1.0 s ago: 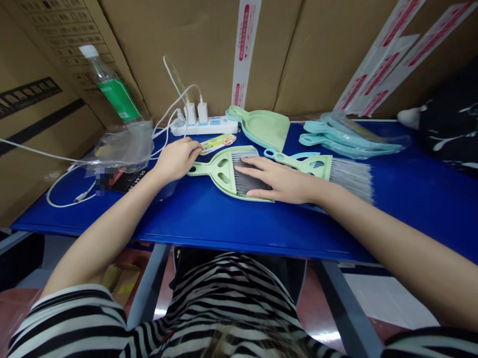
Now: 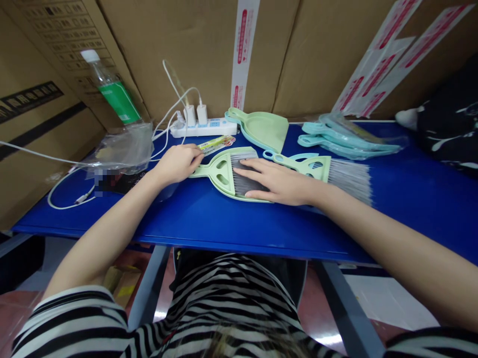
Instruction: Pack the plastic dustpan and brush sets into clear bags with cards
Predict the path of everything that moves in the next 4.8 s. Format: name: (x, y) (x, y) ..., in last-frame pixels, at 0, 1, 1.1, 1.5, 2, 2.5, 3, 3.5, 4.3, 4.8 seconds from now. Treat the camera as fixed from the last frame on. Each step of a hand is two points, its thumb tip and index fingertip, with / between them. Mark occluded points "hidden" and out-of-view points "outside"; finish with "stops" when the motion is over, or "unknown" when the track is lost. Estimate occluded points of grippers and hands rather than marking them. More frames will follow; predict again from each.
yellow printed label card: (214, 144) (251, 154) (248, 155) (245, 168) (244, 174) stops
left hand: (202, 156)/(201, 163) (213, 165)/(218, 164) (213, 165)/(217, 165) (214, 167)/(215, 170) (210, 165)/(211, 168) (195, 150)/(196, 153) (158, 144)/(143, 149) (159, 151)/(144, 153) (169, 145)/(171, 146) (211, 176)/(204, 172)
right hand: (244, 197)/(229, 172) (268, 160)/(256, 162) (267, 165)/(255, 165) (248, 188)/(243, 178) (245, 187)/(234, 169) (248, 189)/(233, 176) (250, 187)/(235, 174) (253, 173)/(244, 161) (259, 168)/(246, 164) (260, 168)/(246, 163)

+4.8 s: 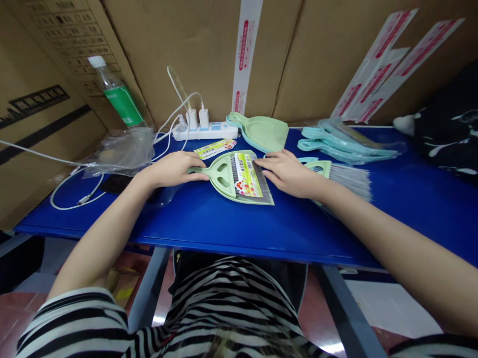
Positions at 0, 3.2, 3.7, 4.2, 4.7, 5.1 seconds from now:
green dustpan and brush set: (235, 177) (244, 173) (244, 173) (247, 172) (249, 166) (246, 169)
yellow printed label card: (246, 175) (255, 171) (256, 171) (258, 170) (260, 165) (256, 167)
clear plastic bag: hidden (132, 151) (170, 162) (173, 163) (174, 163) (178, 167)
left hand: (213, 178)/(205, 175) (145, 154)/(141, 148) (176, 164)/(182, 163) (183, 167)/(186, 163) (182, 167)/(186, 158) (187, 164)/(190, 156)
right hand: (260, 171)/(247, 166) (265, 161)/(259, 156) (266, 160)/(260, 155) (267, 159)/(260, 153) (272, 154)/(264, 145) (269, 156)/(262, 146)

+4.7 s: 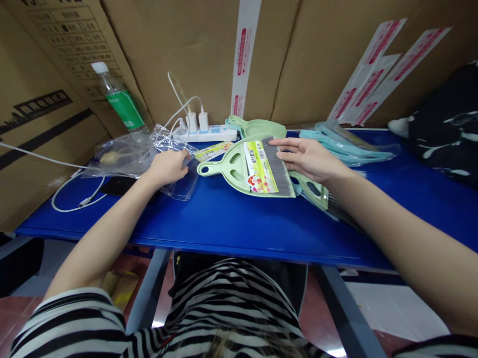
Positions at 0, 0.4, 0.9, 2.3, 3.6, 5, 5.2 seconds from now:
green dustpan and brush set: (249, 168) (246, 171) (242, 171) (241, 172) (237, 176) stops
yellow printed label card: (259, 167) (255, 169) (252, 171) (252, 171) (247, 176) stops
clear plastic bag: (174, 165) (178, 169) (193, 177) (204, 176) (219, 179) stops
left hand: (183, 169)/(187, 160) (187, 166)/(191, 158) (205, 161)/(208, 153) (182, 164)/(192, 149) (191, 169)/(200, 156) (186, 168)/(198, 157) (187, 168)/(198, 157)
right hand: (270, 156)/(263, 147) (268, 158)/(261, 148) (265, 160)/(257, 150) (265, 161)/(259, 151) (254, 168)/(245, 164) (247, 170)/(244, 166) (249, 170)/(245, 165)

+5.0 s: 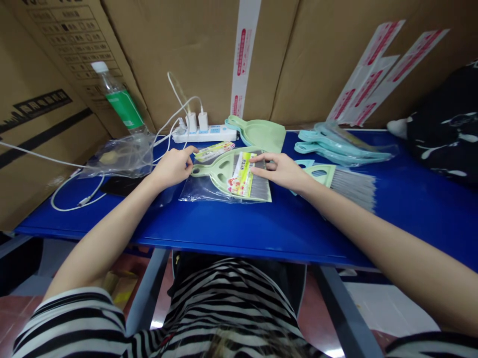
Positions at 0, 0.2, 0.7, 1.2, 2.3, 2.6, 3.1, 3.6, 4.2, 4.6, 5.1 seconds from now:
green dustpan and brush set: (233, 175) (233, 175) (234, 174) (229, 175) (213, 175) (213, 175) (213, 175) (213, 179) (214, 186) stops
yellow printed label card: (241, 175) (242, 175) (244, 175) (240, 174) (222, 176) (222, 176) (222, 176) (221, 180) (217, 187) stops
clear plastic bag: (220, 178) (221, 178) (222, 177) (222, 178) (223, 180) (223, 180) (223, 179) (222, 184) (220, 193) stops
left hand: (186, 168)/(198, 157) (186, 168)/(197, 157) (187, 168)/(199, 156) (184, 166)/(195, 154) (167, 161)/(175, 155) (169, 162)/(180, 158) (184, 171)/(191, 165) (184, 170)/(194, 165) (186, 166)/(201, 163) (185, 167)/(202, 162) (181, 165)/(200, 162)
right hand: (246, 171)/(243, 166) (248, 171)/(244, 165) (249, 172)/(244, 164) (251, 163)/(247, 160) (255, 172)/(244, 166) (253, 173)/(243, 169) (255, 173)/(243, 169) (263, 164)/(248, 164) (257, 173)/(249, 171) (255, 179)/(246, 174) (260, 182)/(243, 174)

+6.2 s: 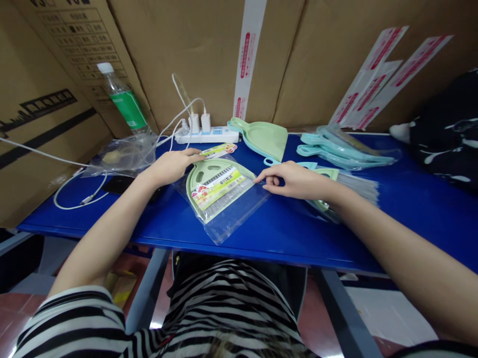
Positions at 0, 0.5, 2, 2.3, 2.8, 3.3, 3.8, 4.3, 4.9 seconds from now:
green dustpan and brush set: (216, 184) (218, 183) (228, 172) (227, 172) (227, 172) (228, 172) (228, 172) (233, 173) (234, 174)
yellow printed label card: (219, 185) (227, 180) (233, 178) (233, 178) (232, 178) (232, 178) (231, 178) (235, 179) (236, 180)
clear plastic bag: (222, 193) (224, 195) (232, 182) (231, 182) (232, 181) (231, 181) (231, 181) (235, 182) (236, 182)
left hand: (183, 163)/(204, 159) (224, 211)/(225, 204) (213, 197)/(210, 203) (212, 197)/(208, 203) (210, 198)/(207, 203) (208, 199)/(207, 203) (207, 200)/(205, 204) (206, 197)/(208, 202) (209, 200)/(210, 205)
right hand: (263, 187)/(253, 188) (260, 184)/(261, 186) (254, 192)/(258, 193) (254, 191)/(252, 187) (257, 193)/(259, 192) (255, 195)/(266, 197) (252, 190)/(260, 185) (258, 198)/(266, 193) (262, 199)/(271, 195)

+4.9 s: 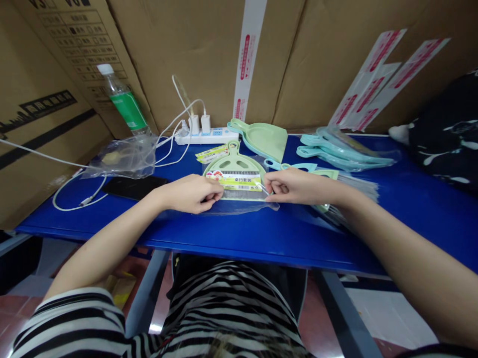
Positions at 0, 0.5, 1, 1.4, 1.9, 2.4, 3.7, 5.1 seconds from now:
left hand: (209, 201)/(210, 207) (210, 201)/(211, 206) (216, 219)/(217, 206) (211, 206)/(213, 208) (218, 189)/(211, 197) (215, 187)/(211, 195) (209, 181)/(213, 184) (208, 185)/(228, 188)
right hand: (262, 200)/(271, 196) (255, 199)/(259, 203) (256, 225)/(253, 206) (255, 211)/(252, 207) (258, 199)/(261, 206) (254, 194)/(260, 200) (257, 187)/(243, 180) (260, 183)/(236, 189)

